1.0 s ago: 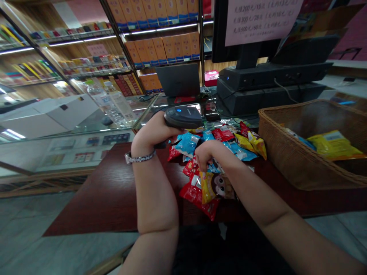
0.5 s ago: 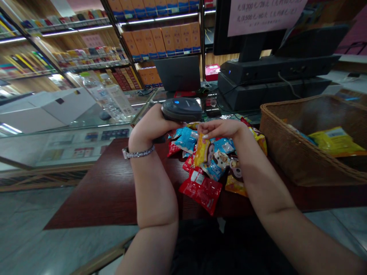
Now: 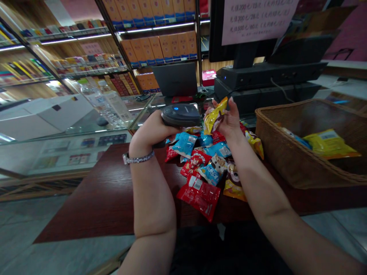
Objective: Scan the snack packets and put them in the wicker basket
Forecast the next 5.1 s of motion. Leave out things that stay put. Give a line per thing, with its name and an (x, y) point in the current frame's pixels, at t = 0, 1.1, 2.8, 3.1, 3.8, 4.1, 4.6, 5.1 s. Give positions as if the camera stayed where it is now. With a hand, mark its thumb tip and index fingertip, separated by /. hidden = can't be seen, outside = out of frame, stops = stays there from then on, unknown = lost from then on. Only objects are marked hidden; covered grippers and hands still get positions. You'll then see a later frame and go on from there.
dark gray barcode scanner: (181, 115) (186, 115) (185, 109) (186, 109) (178, 108) (174, 106) stops
yellow snack packet: (214, 117) (223, 111) (250, 96) (330, 87) (292, 130) stops
left hand: (183, 131)/(179, 130) (186, 130)/(187, 121) (191, 126)/(185, 126) (191, 126)/(186, 125) (183, 123)/(178, 126) (179, 122)/(174, 127) stops
right hand: (228, 97)/(216, 102) (227, 97)/(219, 99) (258, 80)/(256, 76) (302, 94)/(328, 78) (199, 128)/(200, 129) (189, 138)/(192, 139) stops

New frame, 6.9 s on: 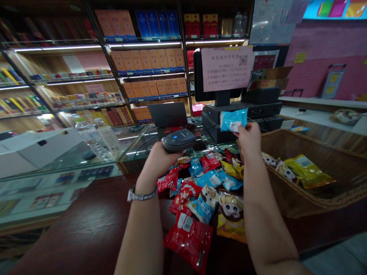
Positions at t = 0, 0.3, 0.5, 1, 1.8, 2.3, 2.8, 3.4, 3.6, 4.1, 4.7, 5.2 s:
dark gray barcode scanner: (178, 140) (176, 139) (174, 139) (172, 138) (159, 138) (173, 143) (174, 143) (171, 142) (172, 141) (167, 140) (164, 140) (175, 142)
blue snack packet: hidden (281, 121) (297, 180) stops
red snack packet: (209, 162) (209, 162) (209, 162) (208, 157) (207, 150) (205, 143) (207, 141) (254, 131) (263, 134) (263, 158) stops
yellow snack packet: (183, 160) (183, 160) (183, 160) (183, 160) (183, 160) (183, 160) (183, 160) (183, 160) (183, 160) (183, 160) (188, 150) (201, 140)
left hand: (185, 152)/(183, 152) (181, 152)/(175, 158) (180, 151)/(174, 156) (179, 151)/(173, 157) (168, 151)/(163, 155) (179, 155)/(177, 153) (180, 155)/(174, 158) (178, 154)/(172, 158) (178, 155)/(173, 157) (174, 153)/(168, 158) (172, 153)/(165, 158) (181, 156)/(176, 156)

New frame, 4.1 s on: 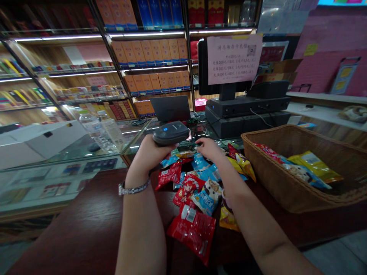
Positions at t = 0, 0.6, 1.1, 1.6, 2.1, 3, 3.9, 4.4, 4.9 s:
dark gray barcode scanner: (171, 133) (168, 133) (179, 136) (179, 135) (176, 131) (162, 127) (182, 136) (181, 135) (179, 134)
yellow snack packet: (186, 154) (192, 144) (206, 133) (206, 139) (199, 151) (190, 136) (213, 131) (213, 132) (239, 123)
left hand: (178, 147)/(171, 151) (176, 146)/(169, 151) (185, 149)/(180, 149) (185, 149)/(181, 149) (188, 146)/(184, 140) (177, 139)/(175, 132) (189, 149)/(186, 144) (188, 147)/(185, 145) (185, 147)/(181, 147)
right hand: (197, 148)/(196, 143) (202, 139)/(201, 142) (215, 131)/(215, 132) (215, 128)/(214, 130) (197, 133)/(196, 133) (196, 129)/(192, 134) (214, 134)/(216, 129) (213, 135)/(216, 130) (238, 127)/(243, 120)

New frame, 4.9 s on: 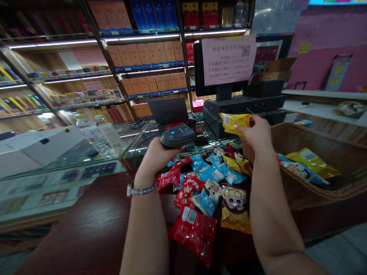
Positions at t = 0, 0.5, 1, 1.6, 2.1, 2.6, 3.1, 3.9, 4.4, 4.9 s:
yellow snack packet: (236, 123) (261, 147) stops
red snack packet: (189, 191) (189, 191) (188, 191) (193, 175) (202, 177) (204, 152) (207, 131) (207, 132) (243, 119) (287, 158)
left hand: (184, 149)/(180, 149) (180, 148)/(176, 150) (179, 150)/(176, 151) (178, 149)/(174, 152) (179, 150)/(175, 151) (178, 148)/(172, 152) (179, 146)/(174, 149) (184, 148)/(180, 148) (181, 148)/(178, 149) (179, 148)/(174, 151)
right hand: (235, 127)/(240, 119) (259, 127)/(266, 113) (193, 184)/(196, 178) (202, 162)/(197, 163) (205, 174)/(204, 164) (208, 156)/(207, 147) (209, 128)/(206, 126) (208, 128)/(207, 126) (246, 121)/(245, 115) (245, 125)/(246, 116)

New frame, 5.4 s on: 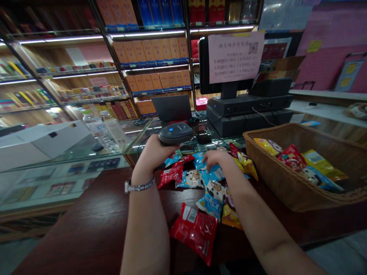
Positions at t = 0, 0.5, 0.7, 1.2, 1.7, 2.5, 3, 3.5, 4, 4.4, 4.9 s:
dark gray barcode scanner: (175, 133) (176, 133) (176, 133) (182, 135) (183, 136) (181, 136) (179, 136) (177, 135) (175, 134) (173, 134) (177, 135)
blue snack packet: (213, 175) (213, 175) (213, 168) (212, 129) (214, 127) (259, 110) (292, 146) (284, 144) stops
blue snack packet: (189, 180) (189, 180) (189, 180) (189, 180) (189, 180) (189, 180) (189, 180) (189, 180) (181, 180) (199, 162) (211, 135)
left hand: (182, 146)/(176, 150) (182, 146)/(176, 149) (182, 146)/(177, 149) (186, 147)/(182, 148) (187, 148)/(184, 145) (185, 148)/(181, 147) (184, 148)/(182, 146) (182, 148)/(177, 147) (180, 147)/(176, 148) (178, 147)/(175, 146) (182, 148)/(178, 146)
right hand: (206, 174)/(203, 166) (209, 177)/(211, 168) (211, 169)/(210, 161) (211, 128)/(216, 125) (213, 126)/(218, 122) (257, 122)/(266, 111) (272, 123)/(280, 110) (195, 159)/(194, 156) (189, 192)/(184, 172) (199, 162)/(197, 159) (210, 131)/(205, 132)

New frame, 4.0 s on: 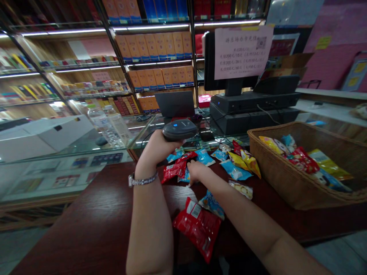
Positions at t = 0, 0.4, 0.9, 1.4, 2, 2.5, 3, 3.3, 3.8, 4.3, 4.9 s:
dark gray barcode scanner: (180, 130) (178, 129) (183, 130) (184, 131) (188, 133) (186, 132) (185, 131) (184, 131) (182, 130) (180, 130) (188, 132)
blue snack packet: (185, 176) (205, 158) (217, 132) (219, 129) (219, 128) (224, 125) (303, 116) (291, 145) stops
red snack packet: (198, 225) (198, 225) (198, 225) (198, 225) (198, 225) (198, 225) (198, 225) (198, 225) (198, 225) (189, 210) (215, 120)
left hand: (185, 143)/(181, 143) (183, 143)/(180, 142) (187, 143)/(183, 141) (189, 144)/(185, 142) (191, 145)/(189, 142) (191, 144)/(189, 142) (190, 144)/(187, 141) (189, 144)/(185, 143) (187, 144)/(183, 143) (186, 143)/(181, 143) (193, 143)/(190, 139)
right hand: (191, 188)/(187, 168) (203, 159)/(201, 155) (214, 128)/(209, 128) (215, 125)/(215, 124) (217, 123)/(217, 119) (223, 120)/(223, 116) (293, 123)/(310, 112) (245, 121)/(248, 113) (196, 218)/(180, 206) (191, 202)/(188, 193) (222, 122)/(221, 121)

